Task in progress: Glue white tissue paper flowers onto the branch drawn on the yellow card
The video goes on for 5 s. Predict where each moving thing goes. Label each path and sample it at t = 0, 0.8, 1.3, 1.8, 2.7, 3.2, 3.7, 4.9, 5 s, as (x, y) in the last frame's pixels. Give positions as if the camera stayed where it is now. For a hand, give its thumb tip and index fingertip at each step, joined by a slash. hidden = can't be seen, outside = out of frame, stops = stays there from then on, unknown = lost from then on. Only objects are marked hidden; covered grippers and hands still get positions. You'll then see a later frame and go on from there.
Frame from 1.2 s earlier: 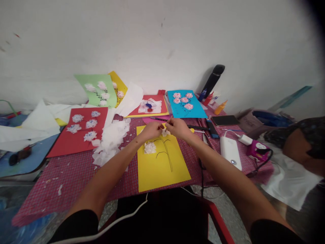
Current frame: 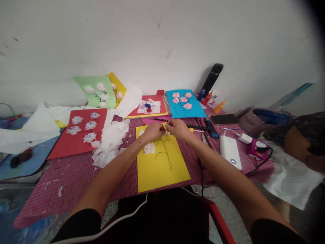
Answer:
thin wooden stick tool: (167, 125) (167, 124) (168, 125) (170, 123) (177, 139) (177, 139) (174, 136) stops
right hand: (168, 126)/(167, 131) (168, 123)/(167, 127) (168, 125)/(167, 128) (169, 121)/(169, 128) (177, 140)/(175, 139) (175, 141)/(174, 139) (171, 137)/(169, 136) (175, 136)/(173, 134) (175, 137)/(173, 135)

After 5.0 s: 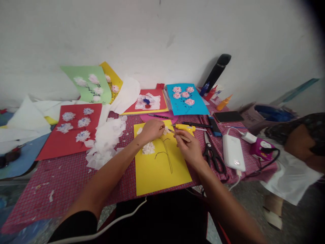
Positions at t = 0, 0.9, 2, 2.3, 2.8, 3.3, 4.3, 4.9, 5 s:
thin wooden stick tool: (178, 136) (182, 138) (178, 138) (175, 136) (176, 135) (178, 138) (181, 155) stops
small white tissue paper piece: hidden hidden hidden hidden hidden hidden (112, 148) (122, 149) (126, 147)
left hand: (163, 128)/(163, 129) (162, 128)/(163, 130) (157, 126)/(160, 125) (156, 136)/(159, 137) (159, 135)/(163, 133) (165, 131)/(163, 131) (112, 151)/(115, 149) (121, 151)/(119, 153) (125, 149)/(124, 149)
right hand: (177, 137)/(174, 134) (180, 140)/(178, 138) (175, 140)/(173, 139) (172, 137)/(170, 135) (174, 136)/(172, 134) (176, 138)/(174, 137) (181, 158)/(180, 153) stops

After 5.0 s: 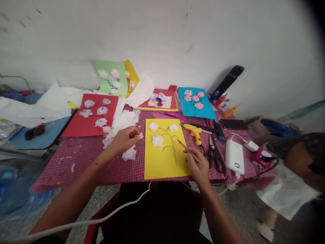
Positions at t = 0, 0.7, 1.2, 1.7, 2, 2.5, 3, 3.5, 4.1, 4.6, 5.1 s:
thin wooden stick tool: (188, 150) (187, 126) (188, 126) (187, 128) (187, 128) (187, 128) (188, 128) (188, 129) (185, 128) (187, 127) (188, 128)
small white tissue paper piece: (141, 136) (171, 121) (169, 122) (170, 123) (170, 123) (170, 123) (170, 123) (170, 123) (173, 126) stops
left hand: (140, 137)/(139, 137) (169, 120)/(170, 120) (169, 122)/(170, 121) (169, 123)/(170, 121) (169, 122)/(171, 121) (169, 123)/(171, 121) (169, 122)/(171, 121) (169, 123)/(171, 122) (170, 126)/(174, 125) (171, 124)/(175, 124) (169, 125)/(173, 125)
right hand: (188, 154)/(187, 150) (184, 125)/(181, 126) (185, 125)/(183, 126) (184, 127)/(181, 128) (184, 128)/(182, 128) (184, 128)/(182, 127) (186, 127)/(184, 127) (185, 128)/(183, 129) (182, 128)/(181, 128) (185, 127)/(182, 127) (186, 127)/(184, 127)

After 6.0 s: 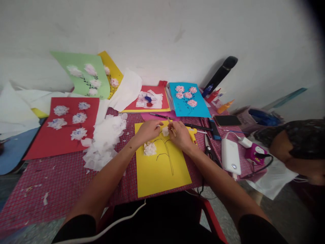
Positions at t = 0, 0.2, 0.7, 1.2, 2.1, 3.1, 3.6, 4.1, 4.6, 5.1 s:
thin wooden stick tool: (172, 127) (173, 127) (171, 128) (179, 128) (186, 126) (177, 130) (177, 129) (184, 129) (182, 126) (182, 127)
small white tissue paper piece: hidden hidden hidden hidden (173, 126) (162, 124) (163, 123) (164, 123) (165, 122) (168, 124)
left hand: (158, 127)/(163, 125) (158, 127)/(163, 125) (158, 127)/(163, 125) (157, 127)/(162, 125) (173, 129)/(174, 125) (163, 124)/(162, 124) (163, 124)/(162, 124) (163, 122)/(163, 122) (164, 121)/(164, 122) (167, 126)/(167, 125)
right hand: (171, 130)/(168, 129) (172, 130)/(170, 129) (170, 130)/(168, 129) (172, 128)/(176, 124) (177, 128)/(182, 124) (174, 131)/(169, 130) (175, 131)/(171, 130) (188, 128)/(184, 127) stops

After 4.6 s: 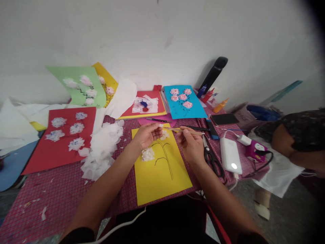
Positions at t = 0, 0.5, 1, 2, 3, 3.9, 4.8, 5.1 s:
thin wooden stick tool: (177, 129) (177, 130) (178, 132) (181, 133) (181, 135) (179, 130) (182, 130) (177, 131)
small white tissue paper piece: (161, 126) (163, 128) (165, 130) (166, 131) (167, 133) (170, 133) stops
left hand: (159, 125)/(159, 126) (163, 130)/(163, 129) (167, 134)/(167, 132) (167, 133)/(168, 132) (167, 132)/(169, 131) (171, 133)/(168, 134) (172, 136)/(172, 136) (172, 134)/(172, 135)
right hand: (184, 130)/(181, 128) (184, 130)/(181, 128) (184, 132)/(180, 129) (187, 133)/(183, 132) (188, 135)/(185, 133) (171, 137)/(174, 134) (175, 137)/(175, 138) (172, 140)/(171, 141)

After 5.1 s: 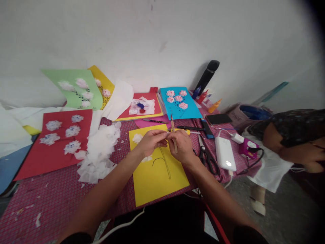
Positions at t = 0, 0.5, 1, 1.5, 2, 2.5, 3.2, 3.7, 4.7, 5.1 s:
thin wooden stick tool: (173, 131) (181, 138) (177, 137) (170, 125) (163, 122) (162, 123) (160, 127) (161, 128) (180, 159) (180, 159)
small white tissue paper piece: (168, 134) (164, 133) (164, 133) (159, 130) (159, 129) (160, 132) (160, 134) (160, 135) (162, 135) (163, 135)
left hand: (168, 135)/(169, 135) (164, 131)/(165, 133) (165, 134)/(166, 134) (161, 131)/(160, 131) (160, 133)/(160, 134) (160, 134)/(162, 135) (159, 134)/(161, 135) (160, 134)/(161, 135) (159, 132)/(163, 132) (162, 134)/(164, 134)
right hand: (169, 140)/(167, 141) (184, 145)/(178, 138) (180, 142)/(174, 139) (171, 119)/(172, 126) (161, 121)/(162, 126) (161, 125)/(161, 128) (161, 128)/(159, 130) (161, 128)/(161, 131) (181, 164)/(178, 161) (181, 163)/(178, 161)

